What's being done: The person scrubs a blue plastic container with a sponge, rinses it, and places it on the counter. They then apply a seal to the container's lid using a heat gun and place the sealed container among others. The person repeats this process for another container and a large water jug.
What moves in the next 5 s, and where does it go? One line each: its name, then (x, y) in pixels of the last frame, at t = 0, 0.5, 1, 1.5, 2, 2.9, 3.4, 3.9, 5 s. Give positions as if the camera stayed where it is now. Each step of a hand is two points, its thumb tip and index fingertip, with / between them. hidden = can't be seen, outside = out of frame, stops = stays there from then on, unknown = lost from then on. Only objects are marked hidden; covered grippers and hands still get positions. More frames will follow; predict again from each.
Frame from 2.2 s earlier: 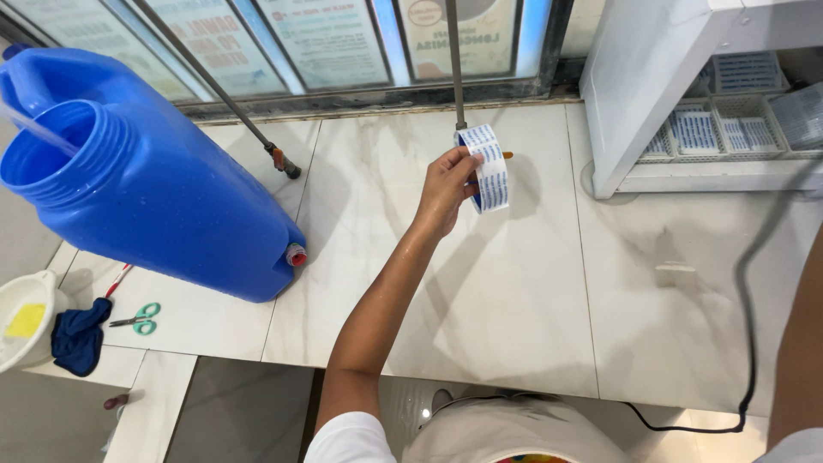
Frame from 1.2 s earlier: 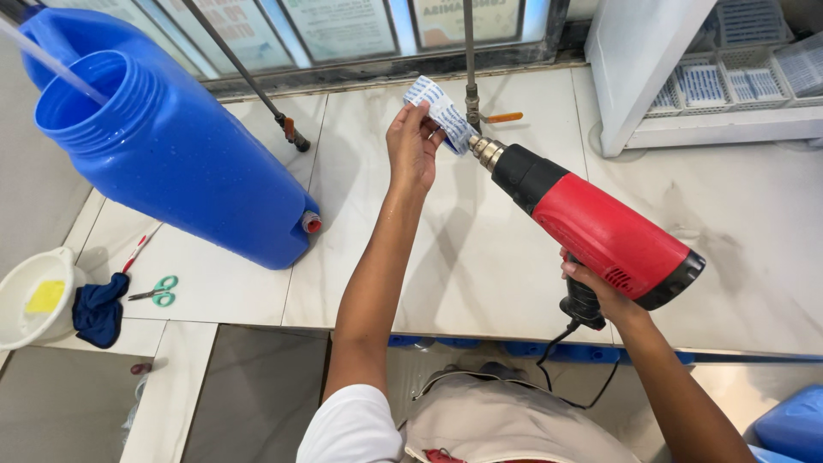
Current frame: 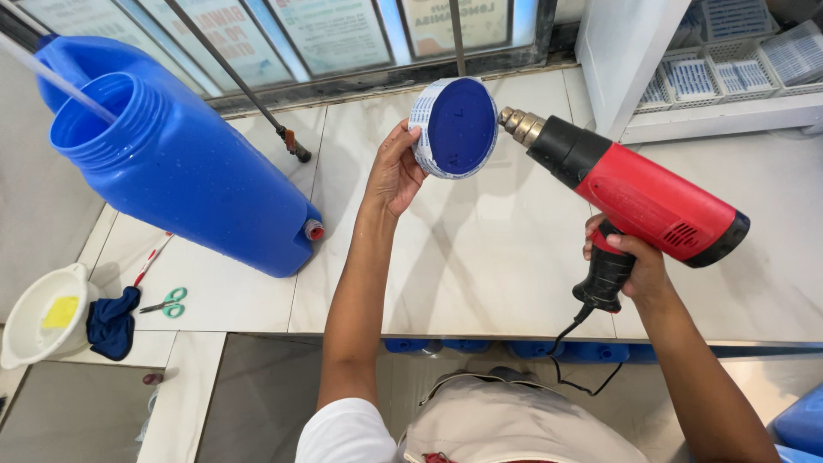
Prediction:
round blue lid with white seal band: (455, 126) (450, 126) (430, 123) (413, 133) (411, 119) (449, 132) (418, 171) (374, 174) (365, 208)
red and black heat gun: (633, 193) (619, 181) (592, 218) (575, 229) (608, 219) (590, 193) (618, 183) (553, 189) outside
left hand: (416, 127)/(424, 118) (416, 126)/(426, 117) (386, 124)/(408, 120) (379, 132)/(399, 126) (444, 140)/(428, 123) (459, 181)/(473, 163) (378, 199)/(381, 181) (358, 189)/(361, 182) (744, 94)/(739, 83)
right hand: (611, 240)/(595, 229) (602, 236)/(585, 222) (574, 266)/(568, 247) (552, 270)/(557, 255) (577, 264)/(577, 243) (565, 242)/(564, 219) (614, 238)/(594, 221) (560, 234)/(537, 215) outside

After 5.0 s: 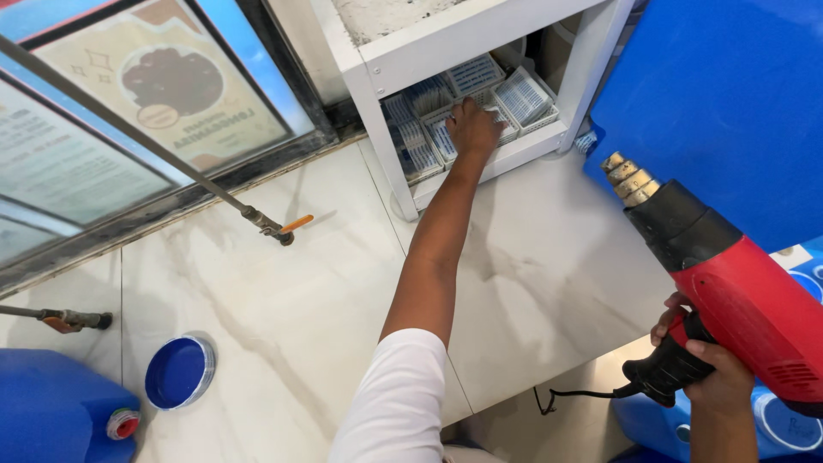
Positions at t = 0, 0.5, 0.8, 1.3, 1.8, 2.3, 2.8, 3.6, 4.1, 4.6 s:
red and black heat gun: (743, 296) (721, 281) (665, 248) (581, 218) (279, 201) (61, 154) outside outside outside outside
small white printed seal sleeve: hidden (492, 100) (479, 140) (408, 209) outside outside outside outside outside outside
left hand: (504, 124)/(497, 114) (490, 105)/(490, 96) (461, 134)/(462, 123) (395, 210)/(391, 188) outside outside outside outside outside outside
right hand: (691, 347)/(683, 301) (680, 333)/(670, 290) (634, 305)/(618, 265) (577, 287)/(554, 250) (342, 266)/(302, 243) (157, 199)/(138, 191) (57, 149)/(64, 130) outside outside outside

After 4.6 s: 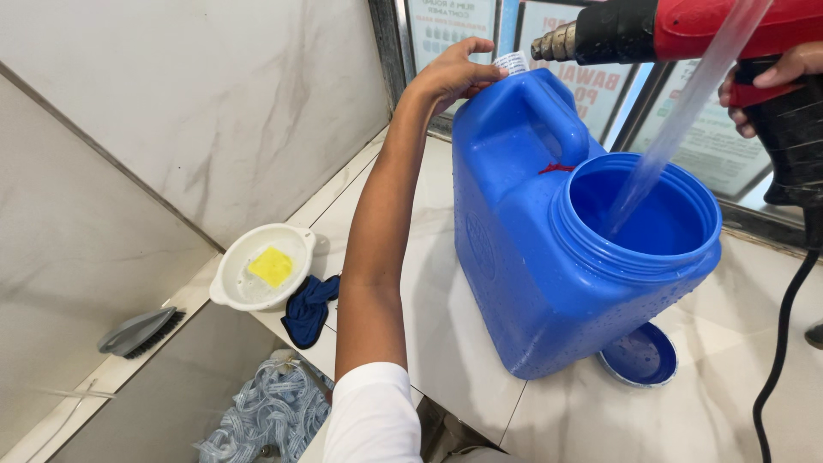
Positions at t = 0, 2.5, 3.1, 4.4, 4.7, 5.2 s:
dark blue cloth: (309, 310) (309, 310) (317, 296) (502, 216) (480, 274) (525, 349)
left hand: (508, 73)/(494, 42) (595, 392)/(595, 387) (305, 296)/(291, 294) (370, 327)/(379, 306) (343, 336)/(349, 316) (387, 327)/(396, 309)
right hand: (715, 87)/(680, 99) (790, 400)/(765, 367) (429, 389)/(418, 379) (459, 197)/(458, 176) (479, 292)/(477, 264) (528, 353)/(505, 332)

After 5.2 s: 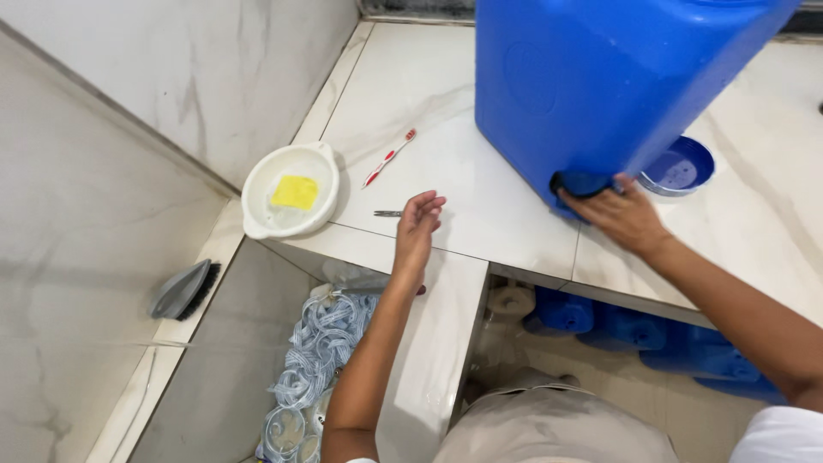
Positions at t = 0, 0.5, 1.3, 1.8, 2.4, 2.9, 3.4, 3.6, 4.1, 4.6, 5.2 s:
round blue lid with white seal band: (676, 166) (676, 166) (676, 166) (676, 166) (666, 172) (674, 225) (713, 220) (721, 227) (597, 270) (446, 299) (215, 328)
dark blue cloth: (579, 188) (632, 181) outside (686, 5) (743, 81) (613, 107) outside outside outside (545, 232) (409, 187)
left hand: (439, 208)/(441, 190) (542, 134)/(525, 107) (551, 128)/(509, 88) (543, 138)/(499, 101) (679, 223)/(655, 167) (665, 278)/(658, 210) (700, 271)/(686, 201) (710, 276)/(696, 203) (599, 314)/(578, 236) (470, 333)/(428, 266) (242, 316)/(199, 334)
right hand: (584, 189)/(558, 176) (597, 175)/(656, 145) outside (583, 41)/(545, 47) (682, 78)/(701, 66) (565, 144)/(555, 127) outside (794, 179)/outside outside (516, 239)/(533, 213) (397, 197)/(404, 168)

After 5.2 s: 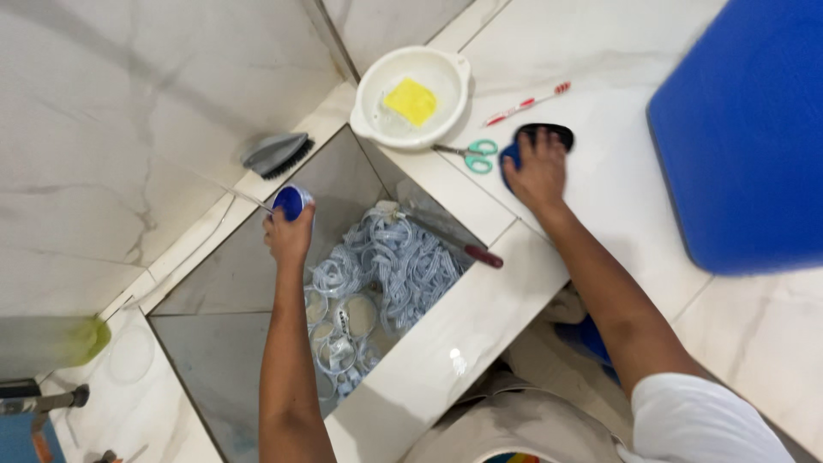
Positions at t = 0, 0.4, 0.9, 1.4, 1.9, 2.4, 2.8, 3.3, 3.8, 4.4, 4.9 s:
round blue lid with white seal band: (292, 203) (310, 220) (324, 236) (359, 243) (316, 313) (577, 231) (747, 279) hidden hidden hidden hidden
dark blue cloth: (536, 149) (543, 69) (579, 87) (509, 186) (502, 199) (502, 199) (502, 199) hidden hidden hidden hidden
red and white toothbrush: (526, 104) (499, 93) (461, 127) (461, 127) (461, 127) (461, 127) (461, 127) hidden hidden hidden hidden
left hand: (318, 203)/(277, 201) (303, 196)/(293, 215) (299, 223)/(324, 232) (319, 243)/(362, 226) (278, 298)/(325, 276) (378, 257)/(392, 251) (406, 270)/(413, 262) (335, 406)/(333, 385) outside outside outside
right hand: (513, 152)/(536, 123) (512, 80)/(533, 54) (545, 103)/(558, 77) (490, 192)/(506, 167) (351, 280)/(346, 263) (585, 264)/(601, 241) (734, 287)/(745, 279) (421, 359)/(416, 340) outside outside outside

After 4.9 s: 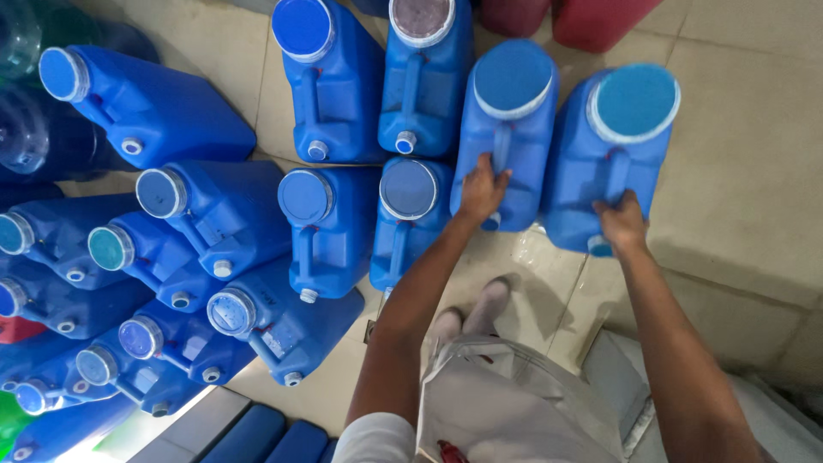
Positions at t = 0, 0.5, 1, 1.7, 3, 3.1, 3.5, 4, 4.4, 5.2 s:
blue jerrycan with teal lid: (611, 157) (605, 129) (598, 155) (598, 155) (598, 155) (598, 155) (598, 155) hidden hidden hidden
blue jerrycan with white-rimmed dark blue lid: (409, 225) (409, 225) (409, 225) (457, 302) (631, 209) (631, 207) (658, 170) (658, 170) hidden hidden
blue jerrycan with blue lid and red tap: (324, 231) (324, 231) (325, 229) (354, 288) (436, 283) (443, 288) (529, 379) outside outside outside
left hand: (515, 163)/(490, 142) (504, 121)/(501, 89) (326, 251)/(283, 242) (353, 271)/(357, 265) (423, 311)/(417, 284) (428, 314)/(422, 288) (441, 386)/(462, 353) unknown
right hand: (588, 191)/(612, 183) (587, 123)/(592, 121) (465, 244)/(464, 231) (425, 307)/(451, 293) (613, 261)/(645, 253) (610, 269)/(639, 260) outside outside outside outside

